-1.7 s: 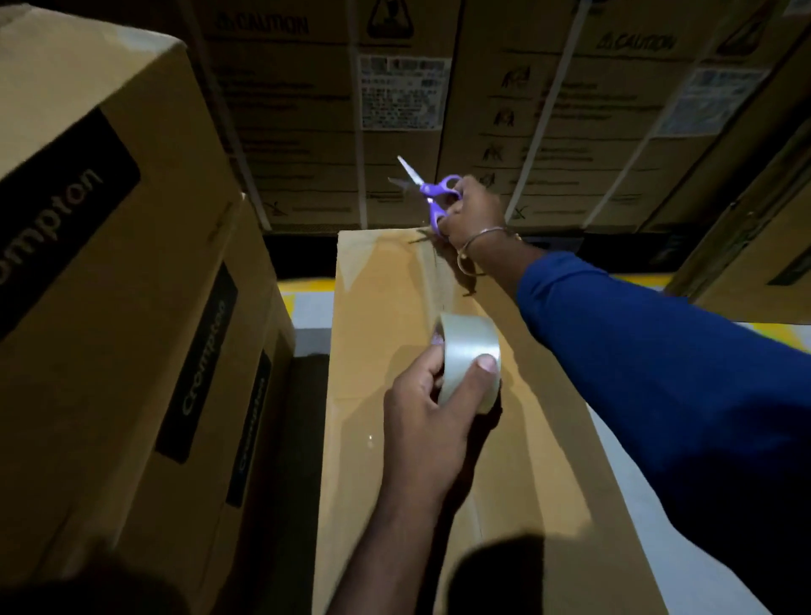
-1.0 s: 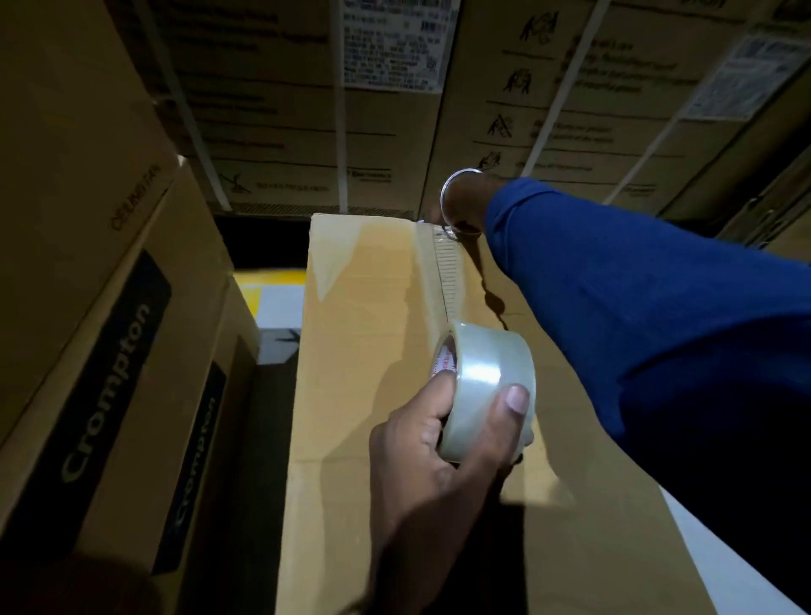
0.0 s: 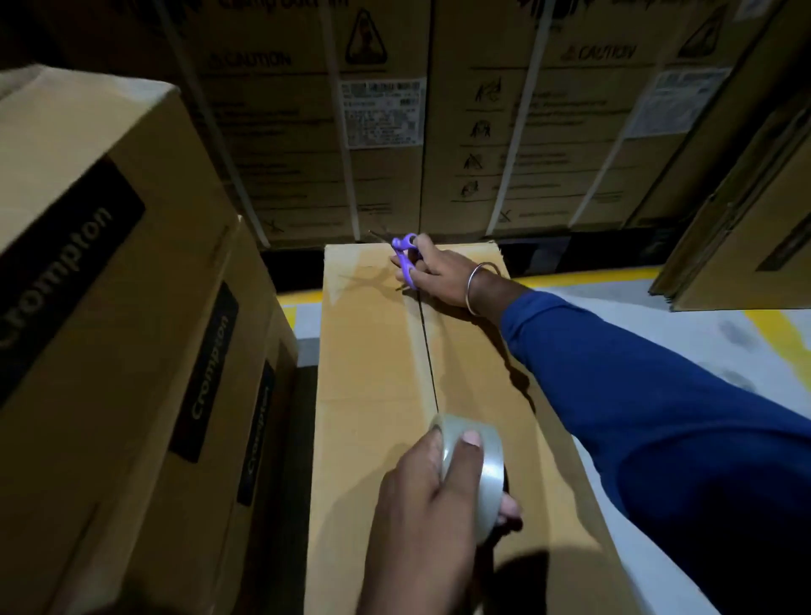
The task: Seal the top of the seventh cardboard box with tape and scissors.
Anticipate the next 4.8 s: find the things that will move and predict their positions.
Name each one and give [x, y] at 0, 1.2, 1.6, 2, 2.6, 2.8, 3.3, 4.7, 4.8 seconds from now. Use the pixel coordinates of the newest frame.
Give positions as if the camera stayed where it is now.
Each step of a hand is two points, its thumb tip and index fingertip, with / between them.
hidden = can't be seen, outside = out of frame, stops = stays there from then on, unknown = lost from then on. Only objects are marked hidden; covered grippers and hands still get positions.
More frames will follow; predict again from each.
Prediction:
clear tape roll: [471, 474] outside outside outside outside outside outside outside outside
purple-handled scissors: [402, 252] [422, 339] [458, 503] [452, 488] outside outside [476, 601] outside outside
narrow brown cardboard box: [437, 418] [437, 418] [437, 418] [437, 418] [442, 446] [443, 427] [449, 464] stops
left hand: [471, 424]/[491, 453] outside outside outside outside outside outside outside outside
right hand: [398, 273]/[412, 257] [431, 380]/[435, 345] [475, 587]/[475, 544] [472, 569]/[468, 517] outside outside outside outside outside

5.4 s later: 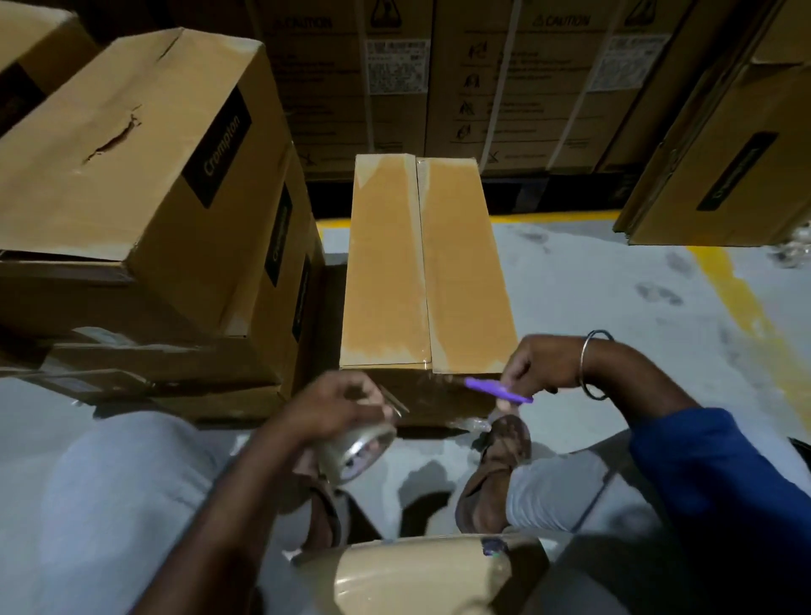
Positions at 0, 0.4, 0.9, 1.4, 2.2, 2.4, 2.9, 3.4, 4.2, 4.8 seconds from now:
clear tape roll: [355, 448] [308, 331] [320, 348] [324, 354] [332, 346] [342, 326] [350, 311] [371, 276] [399, 297] [384, 311]
purple-handled scissors: [484, 387] [479, 304] [460, 291] [473, 304] [473, 295] [473, 281] [494, 259] [485, 240] [457, 235] [514, 241]
narrow brown cardboard box: [426, 279] [426, 279] [426, 279] [426, 279] [425, 276] [428, 263] [437, 250] stops
left hand: [387, 413]/[380, 409] [326, 304]/[311, 299] [345, 323]/[323, 312] [347, 326]/[325, 316] [356, 320]/[330, 311] [364, 303]/[338, 293] [371, 290]/[348, 280] [393, 284]/[379, 255] [415, 311]/[412, 276] [404, 311]/[411, 277]
right hand: [500, 406]/[504, 403] [487, 316]/[506, 313] [444, 326]/[447, 325] [432, 388]/[423, 329] [487, 307]/[497, 305] [488, 289]/[501, 287] [507, 266]/[519, 270] [474, 268]/[487, 282] [450, 271]/[460, 239] [499, 281]/[509, 255]

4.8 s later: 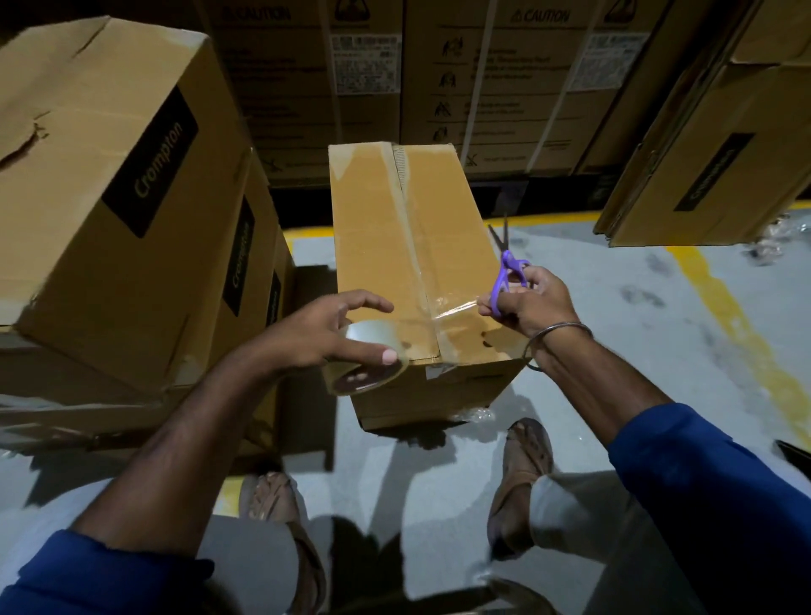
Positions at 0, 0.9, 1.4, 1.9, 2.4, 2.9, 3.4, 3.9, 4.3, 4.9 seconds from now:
clear tape roll: [365, 356] [251, 393] [257, 391] [258, 393] [261, 397] [261, 396] [264, 395] [261, 391] stops
purple-handled scissors: [507, 261] [611, 318] [544, 352] [565, 305] [339, 440] [325, 411] [323, 400] [318, 395] [312, 392] [309, 394]
left hand: [389, 358]/[395, 311] [297, 379]/[289, 372] [301, 374]/[293, 370] [304, 373]/[293, 366] [301, 387]/[290, 373] [301, 386]/[289, 370] [299, 385]/[287, 370] [294, 383]/[282, 366] stops
right hand: [493, 308]/[502, 277] [589, 351]/[614, 332] [523, 378]/[540, 365] [538, 325]/[560, 328] [313, 449]/[333, 483] [302, 410]/[314, 447] [302, 407]/[314, 439] [298, 403]/[311, 433] [291, 399]/[305, 433] [289, 407]/[303, 435]

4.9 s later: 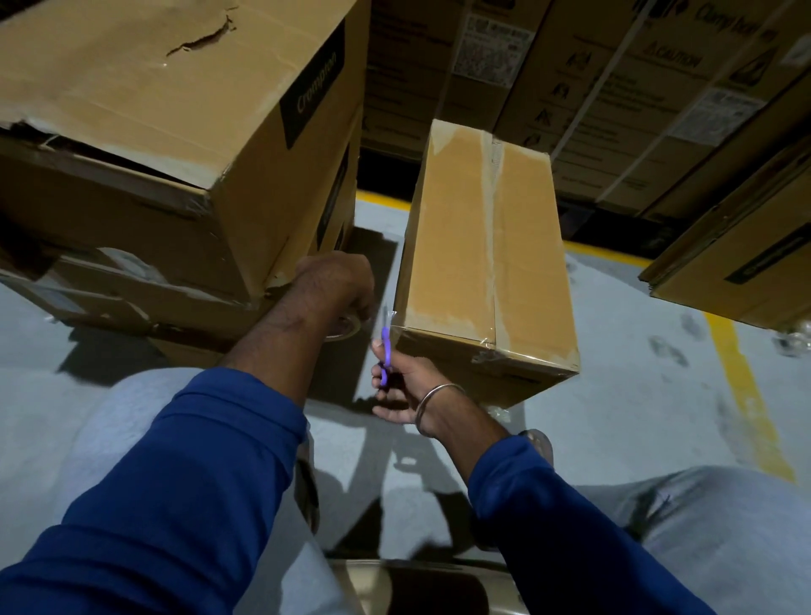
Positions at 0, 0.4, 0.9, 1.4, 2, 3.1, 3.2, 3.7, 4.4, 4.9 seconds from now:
clear tape roll: [338, 322] [354, 286] [387, 285] [386, 280] [384, 279] [383, 293] stops
purple-handled scissors: [385, 340] [409, 362] [544, 278] [535, 280] stops
left hand: [372, 322]/[361, 307] [395, 260]/[384, 255] [427, 254]/[415, 252] [426, 247]/[417, 243] [424, 248]/[412, 245] [423, 268]/[415, 262] [424, 268]/[416, 261] [428, 270]/[419, 264] stops
right hand: [367, 345]/[369, 375] [405, 391]/[432, 400] [541, 299]/[560, 295] [429, 313]/[428, 314] [401, 340]/[410, 338] [537, 373]/[554, 340] [567, 360]/[580, 341] [557, 370]/[578, 342] [554, 383]/[583, 340] [566, 376]/[582, 332]

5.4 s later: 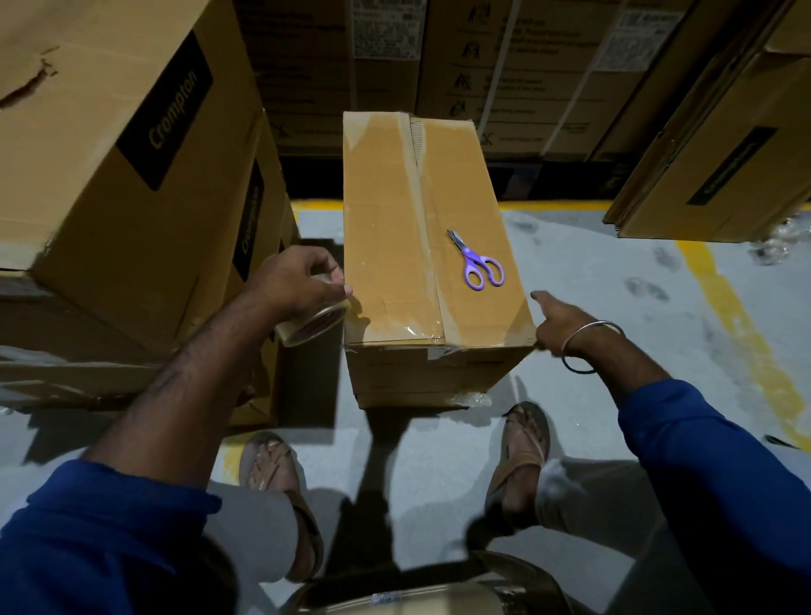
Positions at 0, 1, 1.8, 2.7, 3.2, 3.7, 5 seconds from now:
clear tape roll: [312, 317] [308, 294] [361, 329] [408, 229] [460, 183] [436, 153] [316, 303]
purple-handled scissors: [474, 260] [485, 249] [521, 241] [479, 304] [525, 286] [571, 269] [470, 295]
narrow brown cardboard box: [430, 251] [430, 251] [437, 256] [466, 282] [466, 300] [500, 236] [431, 245]
left hand: [352, 283]/[340, 280] [337, 267]/[314, 252] [384, 303]/[361, 294] [434, 236]/[415, 212] [464, 200]/[469, 178] [452, 161]/[454, 136] [337, 290]/[322, 279]
right hand: [538, 331]/[532, 295] [494, 258]/[514, 255] [519, 252]/[528, 255] [462, 311]/[455, 334] unknown

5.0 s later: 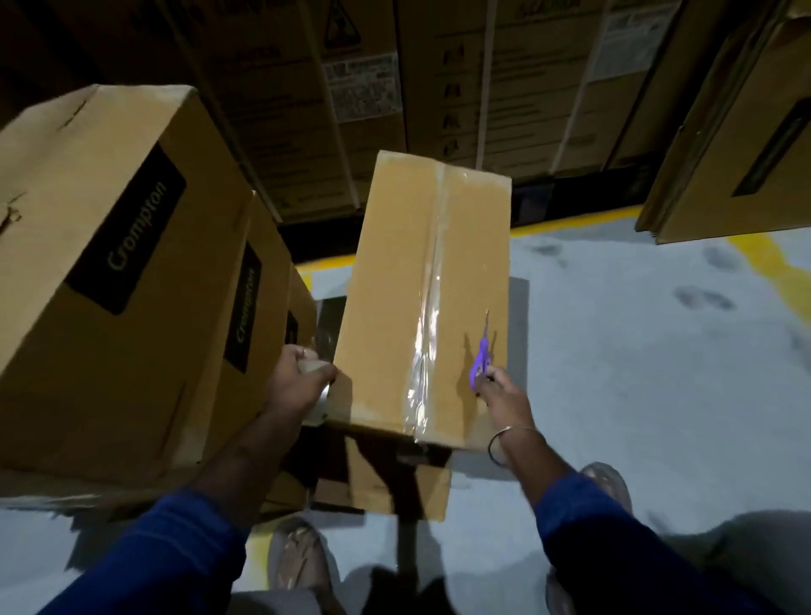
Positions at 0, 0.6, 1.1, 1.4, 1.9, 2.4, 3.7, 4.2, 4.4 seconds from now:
clear tape roll: [314, 387] [333, 384] [320, 398] [317, 393] [313, 394] [303, 399] [375, 415] [262, 441] [263, 431]
purple-handled scissors: [483, 354] [491, 286] [450, 316] [416, 419] [409, 460] [463, 375] [483, 305] [630, 330] [623, 331]
left hand: [335, 370]/[318, 359] [353, 351]/[333, 344] [343, 371]/[319, 360] [336, 368]/[313, 356] [332, 366]/[311, 353] [342, 375]/[314, 355] [393, 431]/[400, 348] [303, 433]/[304, 410] [302, 416]/[305, 403]
right hand: [475, 377]/[474, 384] [490, 308]/[497, 323] [465, 337]/[460, 322] [446, 419]/[435, 411] [430, 468]/[424, 453] [470, 426]/[478, 424] [481, 359]/[482, 322] [623, 383]/[625, 357] [612, 380]/[622, 351]

